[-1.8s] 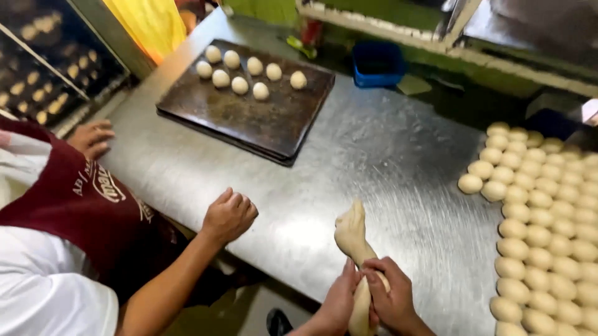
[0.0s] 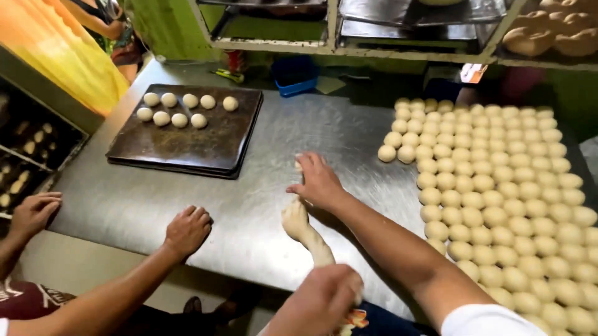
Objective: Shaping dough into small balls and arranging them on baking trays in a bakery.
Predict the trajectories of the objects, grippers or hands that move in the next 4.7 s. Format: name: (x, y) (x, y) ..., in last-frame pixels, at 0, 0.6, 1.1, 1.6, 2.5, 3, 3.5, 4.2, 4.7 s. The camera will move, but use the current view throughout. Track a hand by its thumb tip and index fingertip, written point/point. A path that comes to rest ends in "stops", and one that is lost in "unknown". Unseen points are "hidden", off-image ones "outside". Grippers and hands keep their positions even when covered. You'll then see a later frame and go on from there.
long dough log: (314, 243) (289, 244) (302, 252) (302, 242) (320, 274) (305, 240) (304, 246) (289, 261) hidden
small dough piece: (299, 166) (271, 153) hidden hidden hidden hidden hidden hidden hidden
small dough piece: hidden hidden hidden (305, 184) (271, 156) stops
small dough piece: hidden hidden hidden hidden (280, 159) (270, 168) stops
small dough piece: hidden hidden hidden hidden hidden (304, 203) (299, 147) stops
small dough piece: hidden hidden hidden hidden hidden hidden (311, 227) (278, 139) (278, 139)
left hand: (210, 230)/(206, 230) (285, 216)/(297, 212) (274, 209)/(281, 195) (331, 252)/(328, 244) (322, 244)/(321, 241) (287, 205)/(299, 207) (287, 219)/(299, 213) (262, 217)/(283, 211) (309, 257)/(307, 249)
right hand: (290, 190)/(300, 169) (272, 219)/(275, 212) (289, 213)/(290, 213) (288, 185)/(303, 173) (288, 184)/(292, 172) (281, 202)/(288, 197) (287, 224)/(300, 222) (272, 223)/(278, 221) (278, 185)/(289, 174)

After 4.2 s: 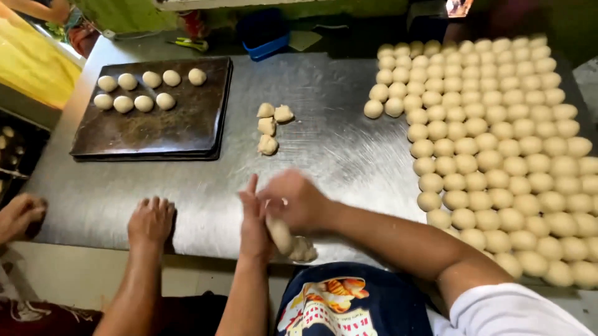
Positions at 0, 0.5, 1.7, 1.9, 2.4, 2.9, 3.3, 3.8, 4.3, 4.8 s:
long dough log: (283, 235) hidden (278, 241) (274, 204) (369, 262) (260, 209) (272, 206) (286, 202) (292, 236) hidden
small dough piece: hidden (275, 154) (262, 142) stops
small dough piece: hidden hidden hidden (276, 173) (275, 123) (279, 127) stops
small dough piece: hidden hidden hidden hidden hidden (269, 189) (273, 104) (264, 100) stops
left hand: (248, 195)/(270, 185) (304, 228)/(301, 219) (242, 185)/(257, 167) (254, 177)/(277, 180) (370, 238)/(368, 244) (239, 180)/(267, 178) (361, 236)/(366, 233) (297, 190)/(297, 181) (315, 238)/(304, 214) (288, 223)/(281, 200)
right hand: (258, 199)/(265, 197) (261, 157)/(270, 144) (260, 216)/(261, 208) (244, 189)/(257, 181) (254, 154)/(271, 122) (244, 210)/(238, 190) (257, 155)/(268, 125) (270, 204)/(266, 188) (294, 172)/(305, 161) (359, 204)/(365, 181)

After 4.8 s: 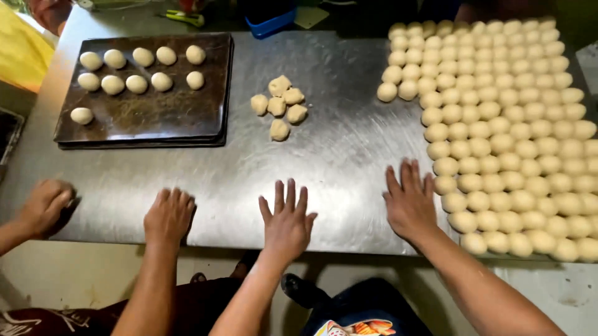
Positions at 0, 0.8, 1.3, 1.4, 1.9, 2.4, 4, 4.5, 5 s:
left hand: (314, 216)/(305, 192) (327, 172)/(312, 181) (326, 175)/(314, 179) (315, 207)/(303, 211) (319, 205)/(310, 213) (326, 205)/(310, 213) (323, 196)/(311, 162) (354, 190)/(338, 158) (294, 212)/(248, 200)
right hand: (385, 195)/(389, 172) (371, 179)/(371, 177) (379, 179)/(380, 176) (393, 208)/(393, 204) (379, 210)/(379, 198) (387, 207)/(385, 195) (359, 224)/(361, 192) unknown

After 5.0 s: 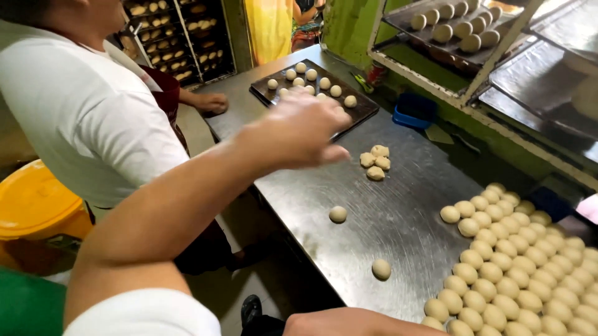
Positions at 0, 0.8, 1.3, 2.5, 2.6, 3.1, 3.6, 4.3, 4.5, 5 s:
small dough piece: (367, 160) (367, 160) (367, 160) (367, 160) (367, 160) (372, 162) (336, 223) hidden hidden hidden
round dough ball: (337, 215) (337, 215) (337, 215) (452, 232) (450, 229) stops
round dough ball: (381, 269) (381, 269) hidden (467, 236) stops
left hand: (340, 153)/(328, 132) (263, 212)/(254, 190) (291, 229)/(297, 210) (452, 242)/(456, 214) (450, 246)/(455, 212) (371, 163)/(376, 157) (345, 221)/(335, 212) (363, 220)/(350, 218) (361, 230)/(345, 231) (362, 233)/(347, 231)

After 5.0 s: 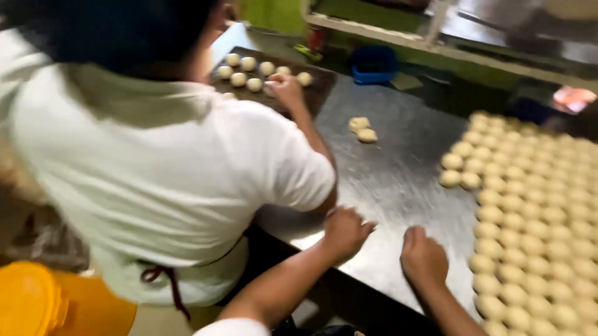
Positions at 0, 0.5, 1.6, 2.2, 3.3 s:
left hand: (377, 225)/(359, 226) (370, 218)/(354, 224) (339, 239)/(332, 239) (347, 253)/(355, 225) (364, 228)/(343, 201)
right hand: (409, 232)/(413, 239) (406, 235)/(406, 239) (410, 259)/(408, 255) (400, 271)/(403, 243) (346, 138)/(363, 113)

